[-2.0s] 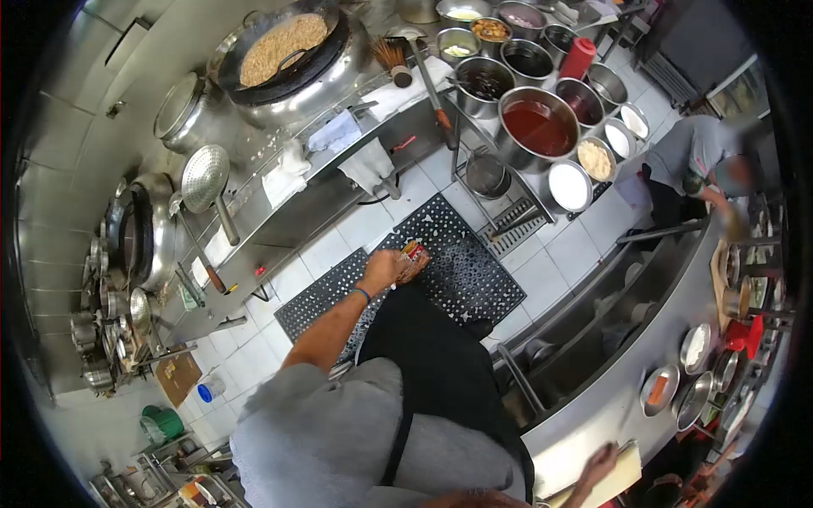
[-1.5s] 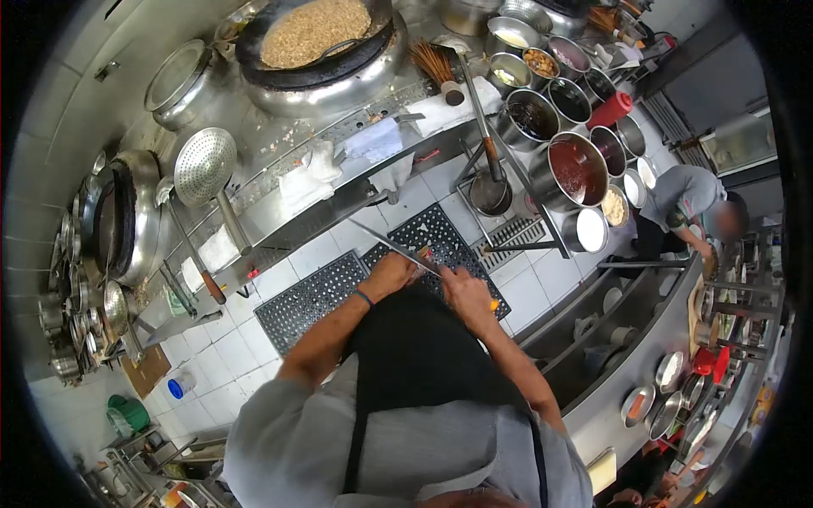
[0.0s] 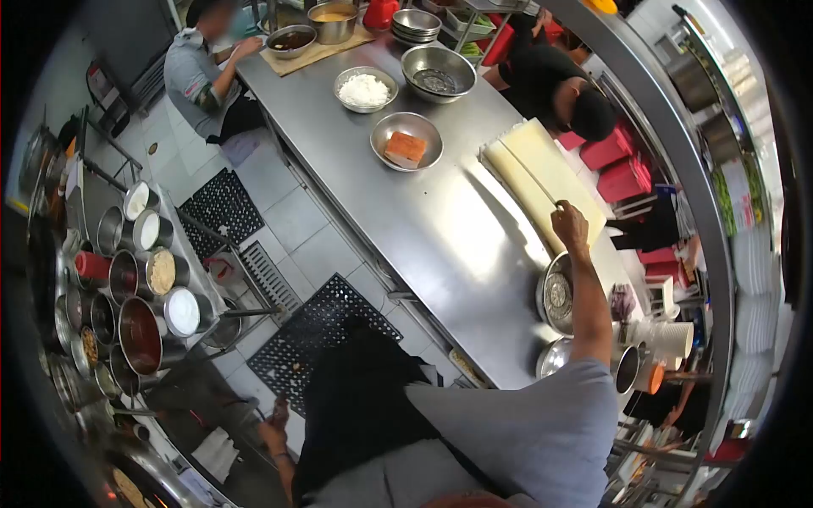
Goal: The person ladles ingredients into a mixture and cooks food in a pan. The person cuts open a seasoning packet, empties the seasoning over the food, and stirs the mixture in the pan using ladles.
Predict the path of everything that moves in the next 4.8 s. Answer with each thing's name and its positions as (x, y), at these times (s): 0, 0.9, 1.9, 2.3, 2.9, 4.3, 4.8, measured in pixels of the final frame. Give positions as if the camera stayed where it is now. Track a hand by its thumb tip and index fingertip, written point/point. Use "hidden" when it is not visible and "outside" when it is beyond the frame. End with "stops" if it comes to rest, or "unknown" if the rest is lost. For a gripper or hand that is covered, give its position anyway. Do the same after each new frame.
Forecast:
seasoning packet: (280, 409) (251, 409) hidden hidden outside hidden hidden
left hand: (278, 416)/(278, 415) (235, 444)/(233, 434) outside outside unknown
right hand: (557, 212)/(557, 203) (252, 373)/(261, 390) unknown

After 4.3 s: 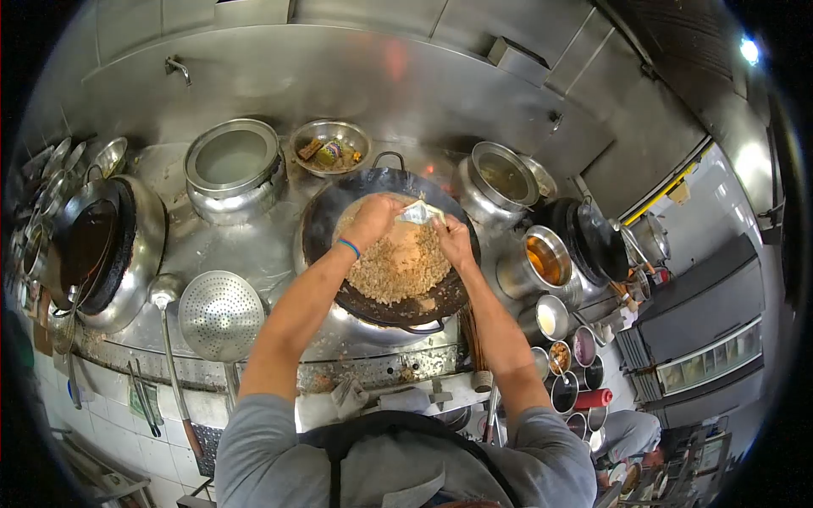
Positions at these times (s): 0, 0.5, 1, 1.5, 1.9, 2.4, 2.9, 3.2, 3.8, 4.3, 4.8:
seasoning packet: (418, 212) (415, 214) (421, 232) (428, 230) (429, 213) (417, 230) (420, 223) (412, 226) (416, 225) (433, 229) (323, 132)
left hand: (404, 211)/(404, 209) (395, 215)/(398, 213) (401, 224)/(398, 224) (405, 230)/(398, 225) (407, 227)/(402, 225) (410, 235)/(407, 232) (406, 229)/(410, 217) (419, 229)/(420, 217) (418, 236)/(419, 226) (416, 230)/(405, 229) (317, 131)/(310, 130)
right hand: (432, 221)/(431, 222) (433, 221)/(432, 222) (440, 233)/(437, 232) (447, 239)/(449, 238) (456, 233)/(466, 221) (439, 228)/(438, 228) (443, 242)/(448, 240) (445, 238)/(445, 237) (446, 239)/(446, 241) (454, 244)/(453, 244) (513, 309)/(518, 298)

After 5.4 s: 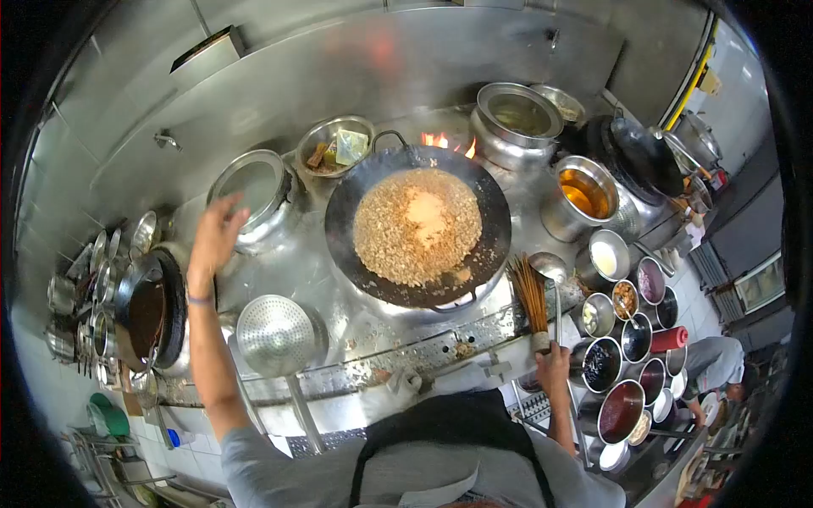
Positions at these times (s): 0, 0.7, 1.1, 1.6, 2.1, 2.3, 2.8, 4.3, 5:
long steel ladle with wooden handle: (558, 317) (567, 312) (525, 286) (490, 221) (462, 244) (465, 268) (523, 275) (472, 199) (482, 239)
left hand: (245, 213)/(240, 197) (466, 321)/(457, 303) (471, 310)/(457, 311) (464, 313)/(452, 315) (466, 311)/(454, 313) (464, 311)/(453, 314) (457, 327)/(447, 329) (453, 307)/(443, 311) (373, 343)/(373, 336)
right hand: (539, 358)/(553, 341) (560, 362)/(567, 348) (564, 334)/(555, 307) (494, 258)/(497, 239) (497, 289)/(487, 262) (510, 312)/(497, 286) (568, 332)/(559, 304) (518, 236)/(498, 213) (527, 279)/(511, 254)

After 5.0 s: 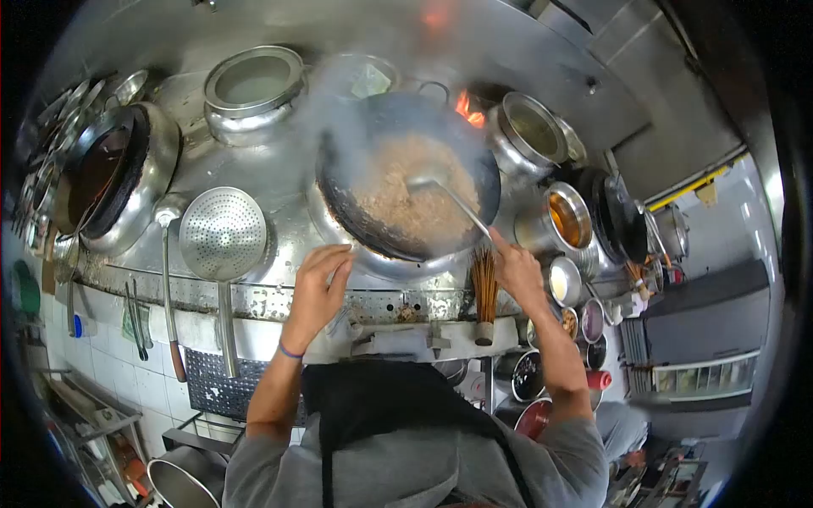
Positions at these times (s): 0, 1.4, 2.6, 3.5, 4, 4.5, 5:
long steel ladle with wooden handle: (470, 213) (437, 200) (465, 234) (441, 225) (492, 198) (493, 206) (480, 225)
left hand: (349, 265)/(350, 258) (281, 260)/(285, 253) (265, 253)/(265, 242) (220, 277)/(222, 266) (171, 308)/(171, 297) (245, 294)/(248, 285) (418, 273)/(418, 255)
right hand: (505, 262)/(499, 235) (450, 227)/(446, 198) (482, 285)/(483, 258) (460, 266)/(462, 236) (519, 236)/(514, 209) (491, 243)/(502, 222) (506, 264)/(498, 235)

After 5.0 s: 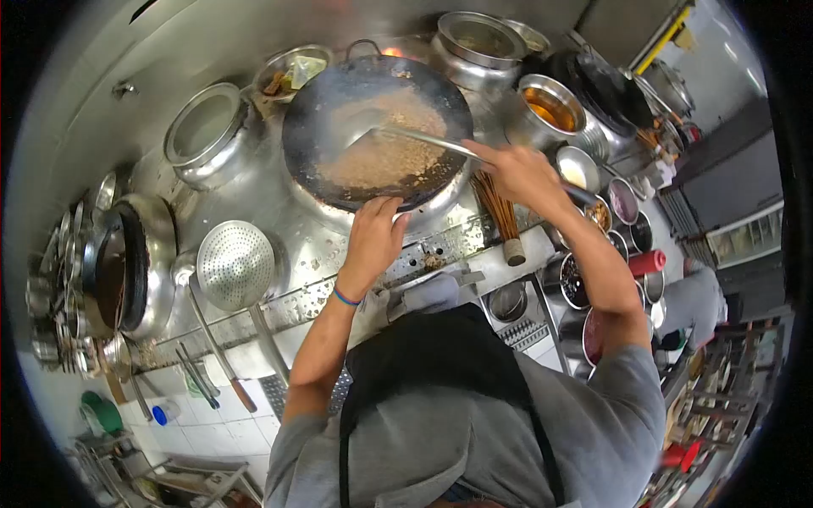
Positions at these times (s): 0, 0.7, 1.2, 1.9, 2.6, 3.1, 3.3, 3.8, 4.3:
black wok with minced food: (379, 132) (376, 149) (383, 169) (377, 135) stops
long steel ladle with wooden handle: (445, 144) (484, 194) (465, 167) (469, 154) (437, 113) (467, 124) (470, 159) (455, 196) (387, 146)
left hand: (407, 216)/(399, 200) (431, 215)/(417, 232) (433, 258)/(423, 272) (418, 192)/(407, 205) (312, 281)/(314, 276) (276, 284)/(277, 279) (267, 285)/(269, 282) (252, 303)/(253, 298) (244, 288)/(242, 281)
right hand: (490, 171)/(469, 146) (530, 239)/(512, 213) (501, 215)/(490, 186) (492, 188)/(485, 160) (434, 139)/(436, 120) (523, 156)/(498, 126) (514, 188)/(494, 160) (494, 224)/(479, 197) (410, 170)/(403, 157)

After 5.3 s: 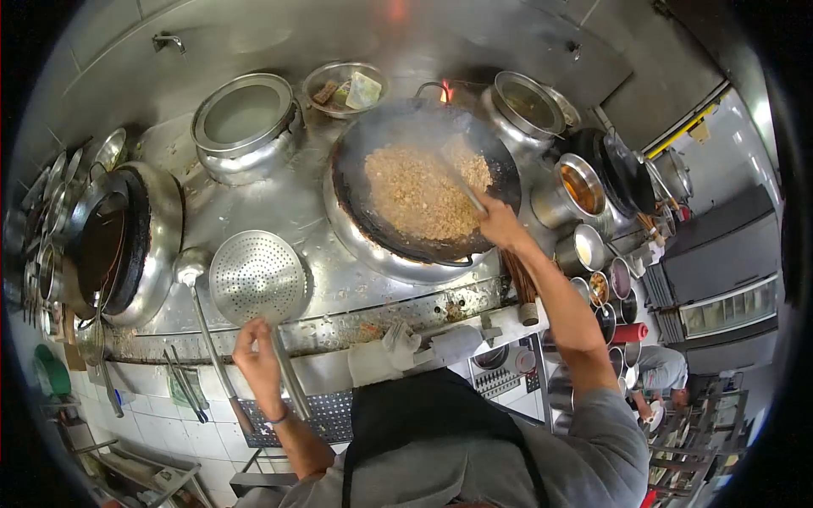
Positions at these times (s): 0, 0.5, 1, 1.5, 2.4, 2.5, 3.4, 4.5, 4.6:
black wok with minced food: (426, 180) (426, 180) (426, 180) (427, 177) (409, 175) (410, 174) (416, 161) stops
long steel ladle with wooden handle: (464, 187) (528, 174) (486, 177) (550, 227) (563, 254) stops
left hand: (262, 327)/(262, 321) (316, 338)/(315, 332) (447, 344)/(447, 338) (472, 270)/(466, 260) (484, 258)/(466, 258) (484, 258)/(468, 258) (490, 236)/(475, 233) stops
right hand: (482, 216)/(475, 186) (549, 217)/(547, 190) (497, 209)/(495, 185) (583, 274)/(578, 248) (468, 356)/(465, 351) (474, 343)/(471, 338) (480, 332)/(479, 328) stops

